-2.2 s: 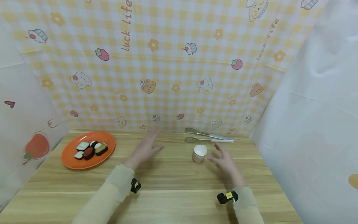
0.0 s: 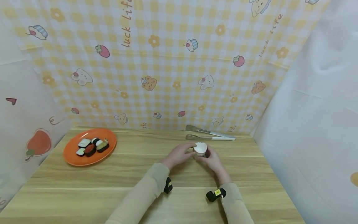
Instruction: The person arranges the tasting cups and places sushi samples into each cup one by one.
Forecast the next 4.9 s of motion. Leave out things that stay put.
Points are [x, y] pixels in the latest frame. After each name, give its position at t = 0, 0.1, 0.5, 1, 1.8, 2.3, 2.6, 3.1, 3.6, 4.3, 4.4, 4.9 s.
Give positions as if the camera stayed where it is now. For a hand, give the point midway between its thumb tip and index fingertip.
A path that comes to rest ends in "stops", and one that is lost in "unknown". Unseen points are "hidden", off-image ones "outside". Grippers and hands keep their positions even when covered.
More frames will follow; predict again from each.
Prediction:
stack of paper cups: [200, 152] [200, 153] [198, 153] [196, 152] [192, 154] stops
orange paper cup: [200, 148] [200, 148] [199, 148] [196, 148] [192, 150] [191, 151] [190, 151] [189, 151] [189, 150] [181, 144] [179, 143] [166, 142]
left hand: [195, 150] [195, 150] [193, 151] [190, 151] [186, 154] [185, 157] [184, 158] [184, 158] [183, 156] [175, 150] [172, 149] [162, 148]
right hand: [197, 152] [197, 152] [195, 152] [194, 152] [189, 154] [187, 154] [186, 155] [186, 155] [185, 156] [186, 158] stops

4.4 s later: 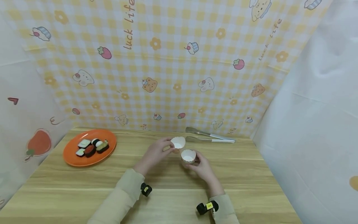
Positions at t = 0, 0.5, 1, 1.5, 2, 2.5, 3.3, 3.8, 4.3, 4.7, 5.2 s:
orange paper cup: [178, 144] [166, 144] [156, 142] [146, 141] [140, 141] [139, 141] [141, 142] stops
left hand: [172, 151] [161, 149] [151, 148] [142, 147] [135, 146] [135, 146] [136, 147] [137, 147] [136, 146] [136, 145] [135, 142]

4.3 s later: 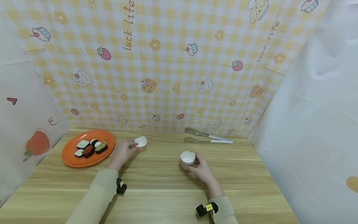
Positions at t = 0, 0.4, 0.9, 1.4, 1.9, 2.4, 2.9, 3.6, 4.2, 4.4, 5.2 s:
left hand: [135, 147] [135, 146] [134, 143] [137, 141] [143, 140] [153, 144] [163, 148] [171, 157] [176, 162] [176, 163] [177, 165]

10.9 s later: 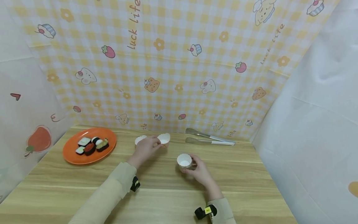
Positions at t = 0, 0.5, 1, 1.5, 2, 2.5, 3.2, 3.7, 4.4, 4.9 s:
orange paper cup: [163, 140] [160, 142] [159, 144] stops
left hand: [159, 147] [156, 149] [154, 150] [154, 152] [154, 153] [155, 152] [153, 149] [155, 147] [161, 148] [166, 152]

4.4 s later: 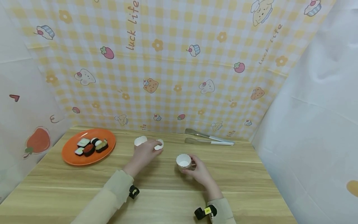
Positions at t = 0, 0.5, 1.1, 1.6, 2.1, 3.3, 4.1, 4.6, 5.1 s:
white patterned paper cup: [183, 161] [183, 160] [183, 160] [183, 161] [183, 161] [183, 160] [182, 158] [182, 156] [181, 150]
left hand: [160, 148] [165, 152] [172, 159] [175, 163] [176, 166] [176, 166] [175, 163] [175, 160] [174, 155]

